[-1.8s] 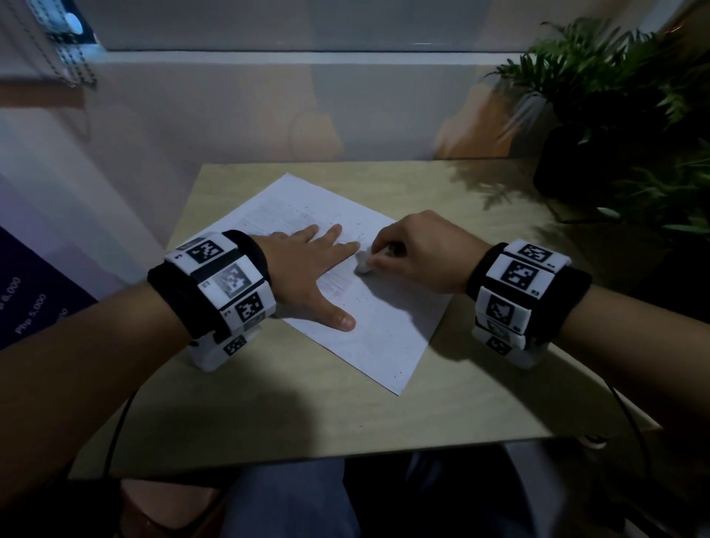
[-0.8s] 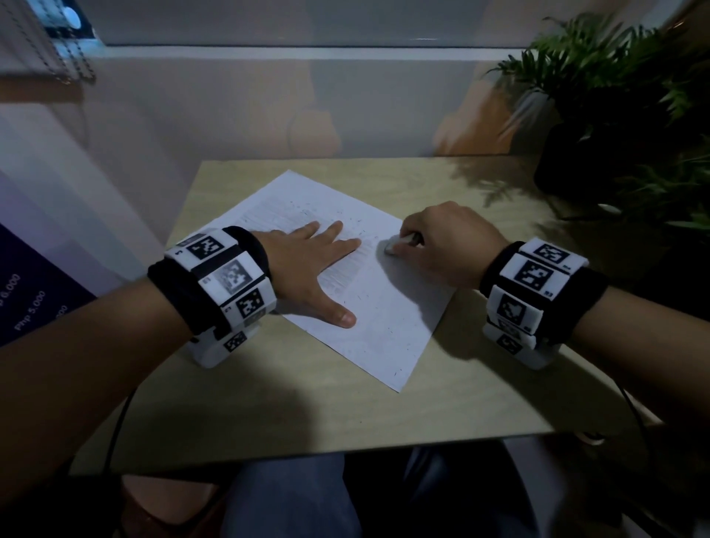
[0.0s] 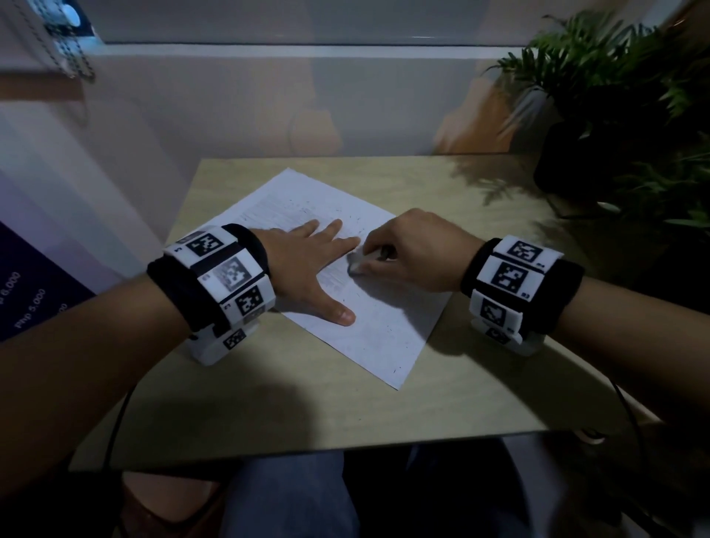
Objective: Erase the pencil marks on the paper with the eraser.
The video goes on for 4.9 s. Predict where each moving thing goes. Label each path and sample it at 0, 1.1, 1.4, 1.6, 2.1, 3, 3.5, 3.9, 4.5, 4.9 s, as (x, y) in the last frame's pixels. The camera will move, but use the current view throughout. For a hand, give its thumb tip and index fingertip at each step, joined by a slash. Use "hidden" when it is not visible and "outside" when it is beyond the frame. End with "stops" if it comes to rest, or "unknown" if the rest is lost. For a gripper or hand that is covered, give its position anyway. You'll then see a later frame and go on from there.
small white eraser: (364, 263) (351, 281) (355, 273) (373, 255) (364, 273) (362, 271) (350, 276) (343, 288) (349, 291) (385, 241)
left hand: (355, 320)/(357, 235) (355, 321)/(359, 240) (356, 320)/(359, 238) (356, 320)/(355, 236) (354, 322)/(357, 237) (355, 320)/(356, 238) (352, 327)/(355, 242) (352, 328)/(358, 242) (355, 327)/(358, 238) (360, 311)/(342, 226)
right hand: (354, 263)/(372, 261) (347, 283)/(355, 277) (353, 277)/(365, 273) (366, 257)/(392, 257) (359, 272)/(364, 273) (353, 281)/(365, 269) (341, 281)/(346, 275) (337, 296)/(338, 283) (344, 297)/(350, 285) (378, 242)/(392, 233)

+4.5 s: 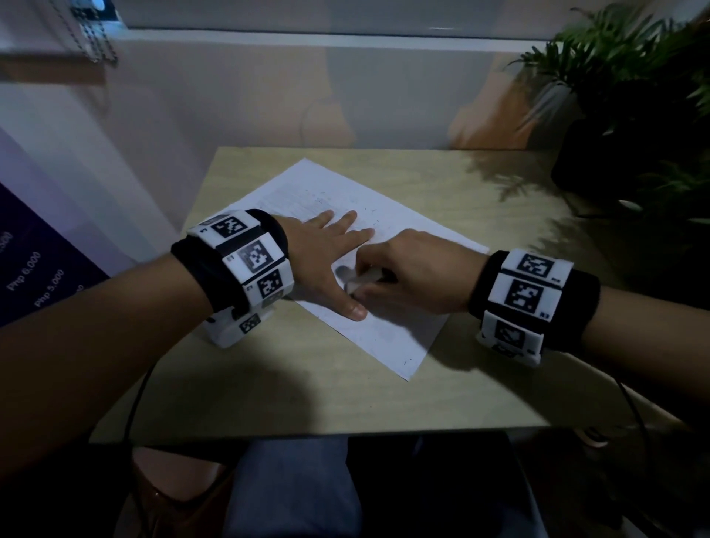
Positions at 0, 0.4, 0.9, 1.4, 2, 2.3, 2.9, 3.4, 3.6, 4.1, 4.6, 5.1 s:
small white eraser: (363, 281) (400, 233) (392, 235) (384, 239) (373, 253) (383, 237) (378, 233) (360, 254) (382, 229) (369, 242) (390, 220) (374, 240)
left hand: (369, 316)/(373, 230) (374, 301)/(356, 217) (371, 303)/(349, 216) (370, 304)/(351, 216) (374, 304)/(361, 218) (376, 303)/(362, 217) (371, 304)/(359, 219) (369, 305)/(360, 221) (373, 305)/(359, 218) (369, 304)/(358, 218) (373, 303)/(353, 217) (361, 311)/(353, 217)
right hand: (358, 286)/(364, 275) (393, 234)/(407, 225) (380, 235)/(408, 236) (374, 236)/(405, 238) (364, 251)/(396, 250) (371, 237)/(400, 237) (376, 224)/(389, 230) (364, 241)/(369, 244) (384, 217)/(397, 223) (368, 223)/(380, 230) (388, 204)/(405, 216) (370, 231)/(382, 233)

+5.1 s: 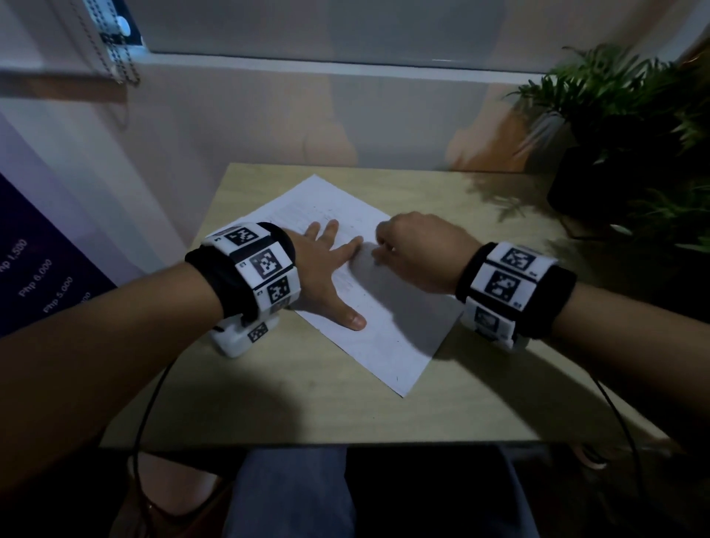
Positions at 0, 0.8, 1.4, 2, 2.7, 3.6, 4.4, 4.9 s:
small white eraser: (378, 256) (350, 286) (362, 269) (364, 279) (368, 272) (381, 250) (374, 250) (380, 245)
right hand: (375, 248)/(386, 250) (352, 279)/(360, 291) (362, 256)/(373, 265) (366, 266)/(373, 272) (369, 260)/(377, 267) (379, 242)/(399, 251) (374, 241)/(394, 249) (381, 232)/(399, 244)

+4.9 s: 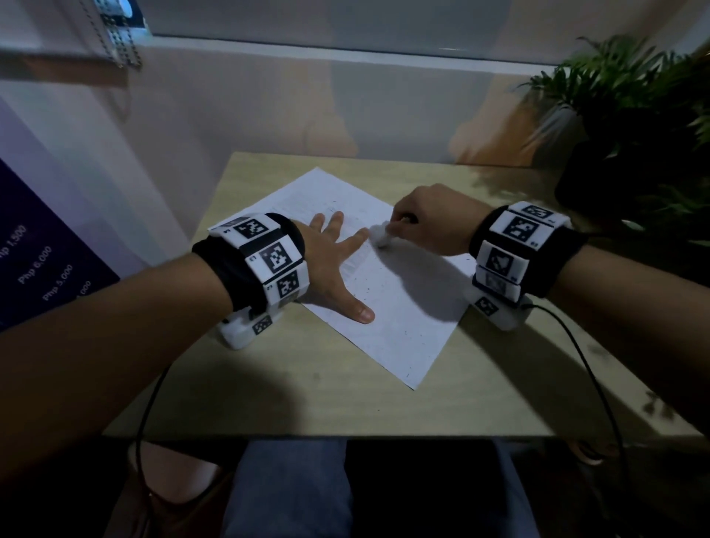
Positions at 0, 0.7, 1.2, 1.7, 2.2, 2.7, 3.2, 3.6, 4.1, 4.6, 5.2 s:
small white eraser: (385, 237) (377, 239) (388, 232) (358, 260) (362, 259) (364, 269) (353, 279) (357, 281) (366, 252) (357, 264) (364, 258)
left hand: (373, 318)/(364, 226) (371, 317)/(363, 226) (371, 318)/(362, 226) (371, 319)/(365, 232) (371, 319)/(366, 229) (358, 307)/(354, 224) (357, 308)/(348, 220) stops
right hand: (387, 224)/(404, 236) (381, 225)/(394, 233) (390, 220)/(407, 227) (362, 252)/(373, 260) (366, 247)/(377, 259) (364, 254)/(370, 254) (354, 267)/(376, 269) (358, 264)/(376, 266) (361, 245)/(381, 250) (353, 261)/(378, 264) (358, 254)/(385, 256)

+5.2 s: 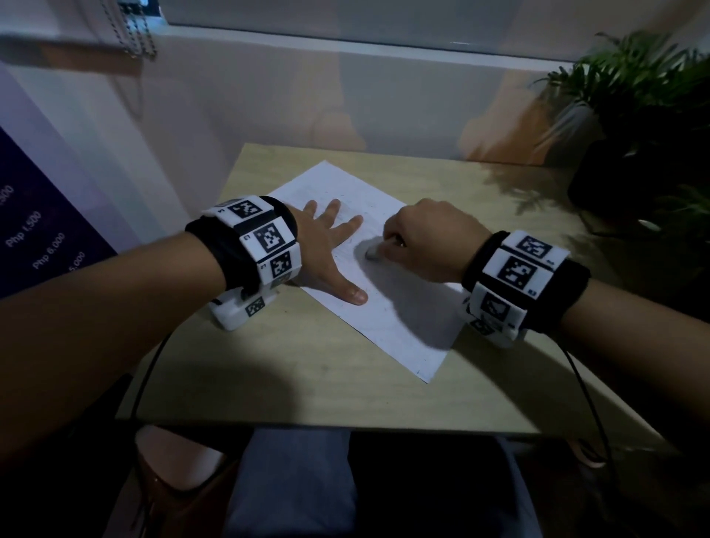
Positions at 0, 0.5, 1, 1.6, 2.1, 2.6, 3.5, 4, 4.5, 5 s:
small white eraser: (375, 252) (375, 246) (385, 244) (394, 223) (376, 237) (389, 227) (380, 234) (352, 265) (361, 260) (370, 251)
white sheet of paper with pencil marks: (367, 258) (367, 258) (367, 259) (366, 258) (366, 258) (367, 259) (367, 259) (367, 259) (368, 259) (378, 280)
left hand: (370, 299)/(359, 214) (369, 299)/(358, 215) (371, 299)/(359, 215) (370, 299)/(358, 215) (370, 299)/(359, 214) (369, 300)/(358, 215) (370, 299)/(358, 213) (365, 302)/(360, 214) (367, 302)/(358, 213) (369, 314)/(368, 234)
right hand: (369, 247)/(396, 251) (370, 242)/(399, 247) (381, 240)/(407, 246) (398, 211)/(423, 224) (379, 227)/(406, 237) (390, 218)/(410, 230) (381, 225)/(406, 229) (355, 254)/(367, 253) (355, 253)/(385, 252) (370, 241)/(378, 238)

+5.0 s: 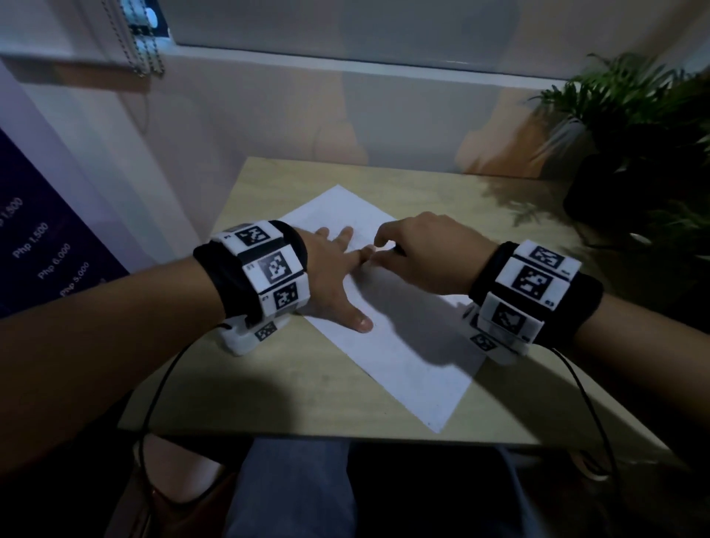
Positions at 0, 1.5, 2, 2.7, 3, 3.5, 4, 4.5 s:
small white eraser: (369, 263) (396, 263) (384, 274) (401, 268) (410, 269) (379, 290) (371, 303) (385, 284)
left hand: (368, 325)/(368, 245) (370, 338)/(375, 242) (370, 337)/(376, 243) (373, 337)/(377, 243) (375, 338)/(378, 243) (360, 341)/(376, 244) (361, 340)/(377, 243) (367, 340)/(376, 242)
right hand: (370, 253)/(377, 250) (399, 256)/(419, 255) (382, 269)/(402, 272) (398, 262)/(430, 263) (410, 265)/(440, 267) (376, 283)/(394, 278) (373, 293)/(388, 297) (386, 275)/(401, 275)

